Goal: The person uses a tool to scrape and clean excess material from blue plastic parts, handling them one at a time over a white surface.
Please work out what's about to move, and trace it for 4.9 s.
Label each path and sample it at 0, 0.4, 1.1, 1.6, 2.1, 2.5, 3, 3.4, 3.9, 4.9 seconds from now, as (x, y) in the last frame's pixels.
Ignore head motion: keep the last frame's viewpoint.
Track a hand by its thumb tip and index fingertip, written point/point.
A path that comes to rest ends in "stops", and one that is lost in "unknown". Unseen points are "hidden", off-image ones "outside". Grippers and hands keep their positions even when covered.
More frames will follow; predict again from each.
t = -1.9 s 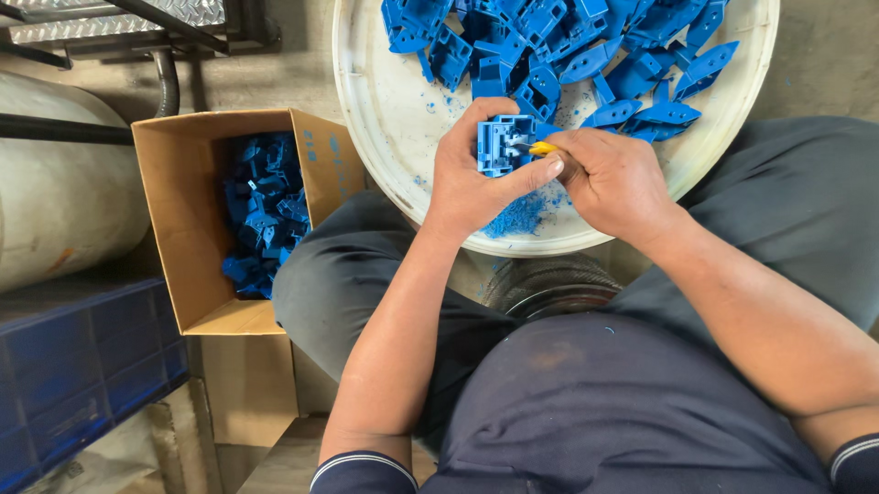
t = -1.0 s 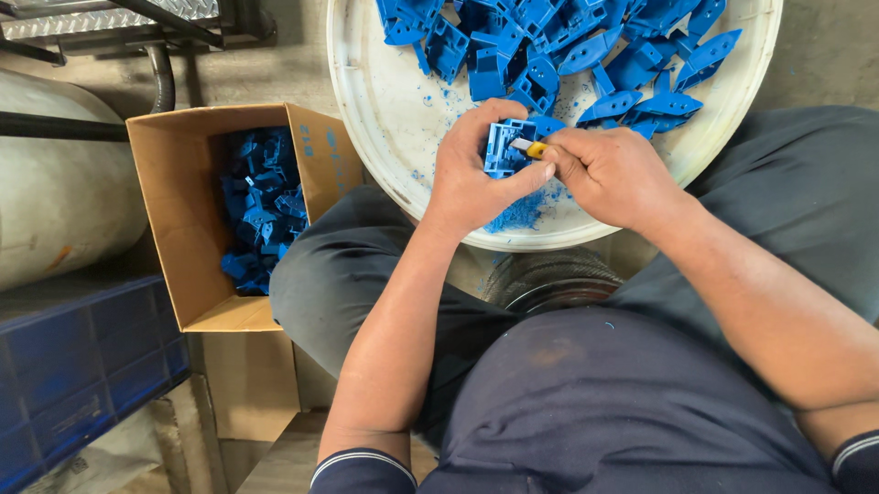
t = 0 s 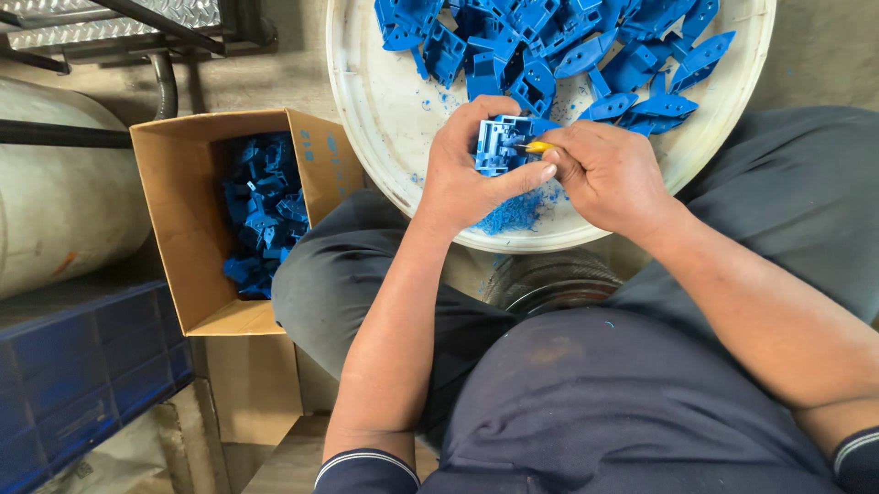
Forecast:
left hand: (549, 172)/(519, 119) (551, 173)/(521, 124) (553, 173)/(523, 123) (553, 170)/(522, 119) (553, 167)/(522, 119) (547, 176)/(527, 121) (539, 183)/(525, 125) (542, 192)/(533, 131) (550, 177)/(523, 122) (548, 191)/(529, 123)
right hand: (547, 159)/(545, 144) (551, 164)/(538, 134) (552, 161)/(537, 132) (555, 162)/(537, 134) (559, 161)/(536, 135) (551, 163)/(551, 169) (548, 167)/(549, 148) (542, 176)/(547, 151) (548, 169)/(542, 146) (553, 160)/(554, 160)

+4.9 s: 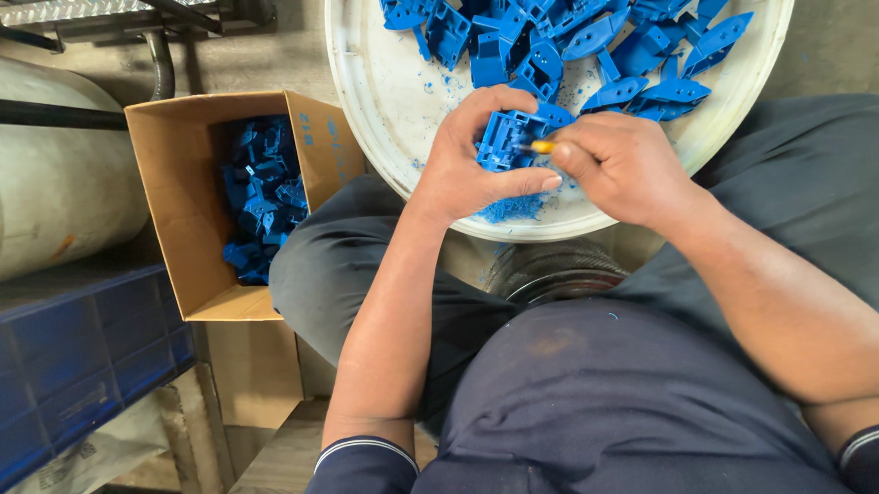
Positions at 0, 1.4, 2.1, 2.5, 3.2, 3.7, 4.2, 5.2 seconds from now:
yellow utility knife: (544, 147) (588, 96) (592, 97) (590, 105) (567, 111) (556, 115) (551, 120) (599, 118)
blue plastic part: (510, 141) (555, 128) (544, 120) (550, 126) (520, 125) (521, 129) (519, 127) (516, 118)
left hand: (551, 184)/(532, 113) (563, 158)/(548, 116) (551, 141)/(546, 130) (573, 174)/(527, 65) (501, 153)/(515, 95) (502, 154)/(515, 98) (501, 153)/(512, 97) (517, 154)/(511, 95)
right hand: (556, 152)/(557, 151) (572, 114)/(559, 104) (566, 117)/(565, 98) (584, 123)/(570, 101) (569, 113)/(569, 102) (561, 119)/(563, 110) (557, 126)/(559, 120) (554, 138)/(567, 100)

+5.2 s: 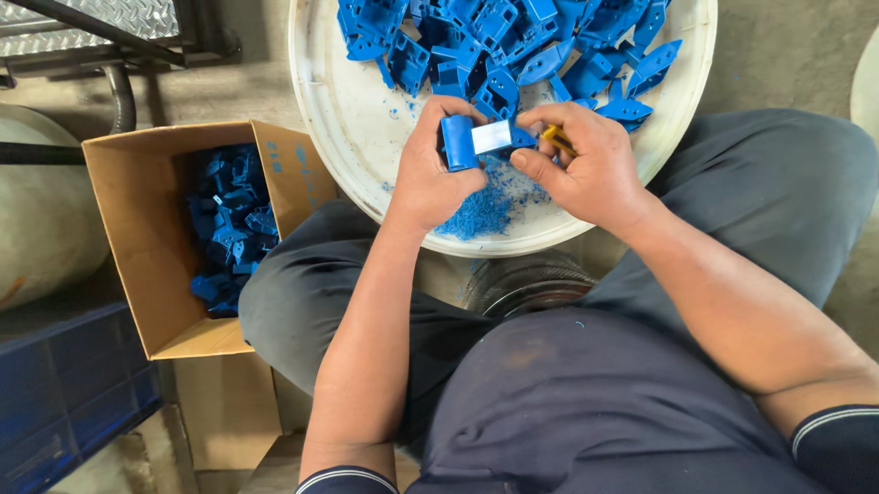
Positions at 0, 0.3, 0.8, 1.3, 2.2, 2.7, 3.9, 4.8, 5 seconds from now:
yellow utility knife: (556, 139) (547, 143) (558, 141) (549, 154) (548, 126) (548, 132) (526, 155) (543, 146) (538, 148)
blue plastic part: (479, 140) (479, 141) (479, 148) (490, 172) (188, 238) hidden hidden hidden hidden
blue plastic part: hidden hidden hidden (513, 141) (513, 141) (521, 131) (499, 148) (487, 136) (491, 145)
left hand: (482, 174)/(474, 119) (482, 174)/(475, 117) (481, 191)/(476, 106) (476, 200)/(505, 132) (224, 194)/(138, 194) (448, 161)/(423, 132) (446, 160)/(417, 131) (499, 151)/(481, 112) (512, 163)/(490, 118)
right hand: (516, 158)/(526, 123) (516, 153)/(527, 142) (516, 176)/(538, 140) (505, 191)/(544, 163) (526, 142)/(541, 117) (522, 148)/(540, 122) (503, 168)/(516, 153) (514, 126)/(516, 126) (507, 133)/(504, 122)

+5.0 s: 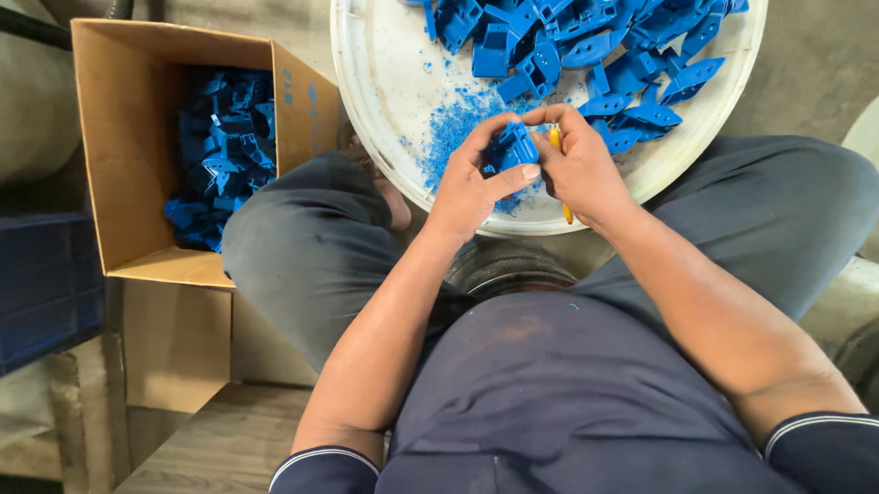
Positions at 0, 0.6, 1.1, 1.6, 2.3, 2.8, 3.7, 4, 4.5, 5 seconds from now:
yellow utility knife: (559, 162) (556, 168) (556, 164) (556, 164) (511, 150) (528, 161) (526, 166) (528, 164) (528, 165) (525, 172)
blue plastic part: (514, 148) (506, 159) (512, 152) (509, 152) (496, 166) (504, 174) stops
left hand: (533, 172)/(519, 121) (489, 125)/(512, 134) (493, 122)/(514, 121) (495, 116)/(511, 122) (489, 116)/(484, 107) (502, 123)/(498, 104) stops
right hand: (533, 140)/(530, 128) (524, 148)/(520, 135) (531, 141)/(525, 131) (527, 141)/(526, 134) (523, 158)/(514, 146) (483, 215)/(516, 159) (482, 214)/(522, 168) (482, 216)/(524, 167) (483, 211)/(527, 169) (485, 210)/(526, 175)

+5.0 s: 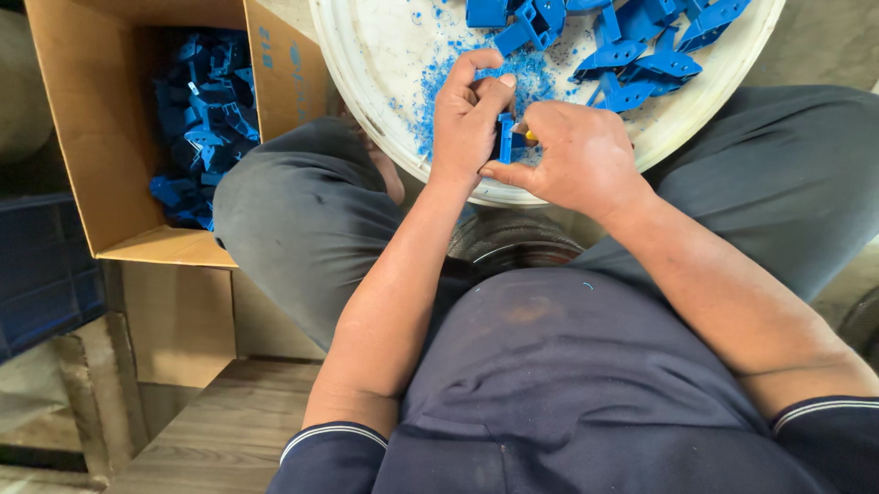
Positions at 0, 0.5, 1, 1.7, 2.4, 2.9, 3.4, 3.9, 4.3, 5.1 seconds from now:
yellow utility knife: (532, 134) (532, 127) (535, 127) (532, 134) (533, 134) (531, 149) (534, 143) (534, 145) (569, 109) (559, 105)
blue plastic part: (508, 139) (511, 139) (512, 139) (511, 138) (509, 135) (507, 131) (508, 131) (509, 122) (517, 121) (522, 116)
left hand: (510, 81)/(506, 64) (512, 86)/(504, 67) (515, 82)/(508, 65) (514, 81)/(507, 62) (513, 79)/(507, 58) (510, 76)/(505, 61) (512, 73)/(505, 56) (508, 69)/(503, 56) (493, 65)/(515, 95) (500, 72)/(513, 87)
right hand: (490, 179)/(532, 138) (486, 179)/(531, 127) (488, 177)/(533, 125) (490, 174)/(539, 144) (489, 173)/(535, 138) (488, 167)/(539, 153) (489, 168)/(546, 152) (495, 161)/(542, 151) (527, 115)/(557, 104) (505, 168)/(558, 110)

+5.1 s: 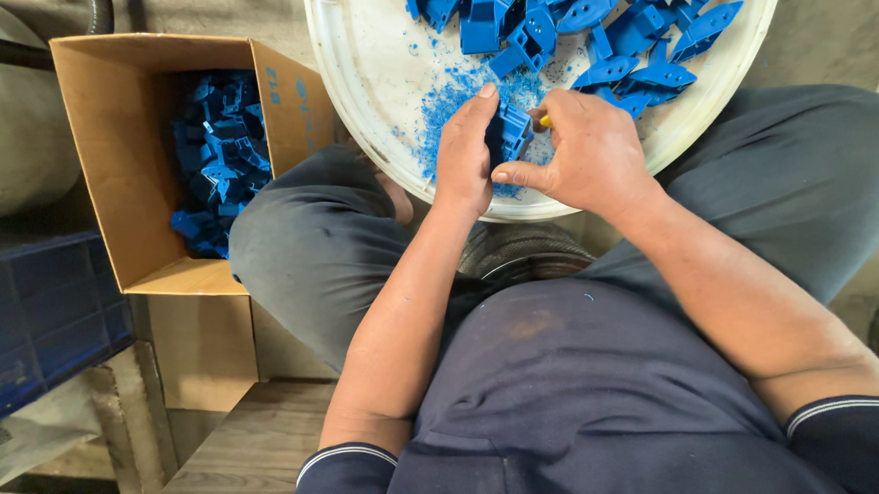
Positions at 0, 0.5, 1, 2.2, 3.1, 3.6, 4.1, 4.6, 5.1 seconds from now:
yellow utility knife: (545, 121) (547, 122) (535, 135) (537, 132) (544, 151) (550, 127) (546, 139) (528, 149) (514, 146)
blue plastic part: (511, 133) (510, 135) (511, 134) (512, 139) (515, 127) (513, 109) (513, 108) (507, 134) (507, 135)
left hand: (486, 92)/(501, 106) (486, 93)/(501, 103) (489, 87)/(503, 109) (496, 89)/(499, 123) (494, 87)/(498, 119) (502, 116)/(497, 116) (510, 120)/(502, 116) (476, 78)/(490, 105) (481, 78)/(483, 114)
right hand: (497, 184)/(544, 126) (495, 189)/(544, 121) (493, 188)/(538, 138) (492, 186)/(539, 133) (507, 160)/(549, 163) (507, 156)/(543, 134) (511, 147)/(545, 145) (532, 140)/(532, 147) (521, 149)/(521, 144)

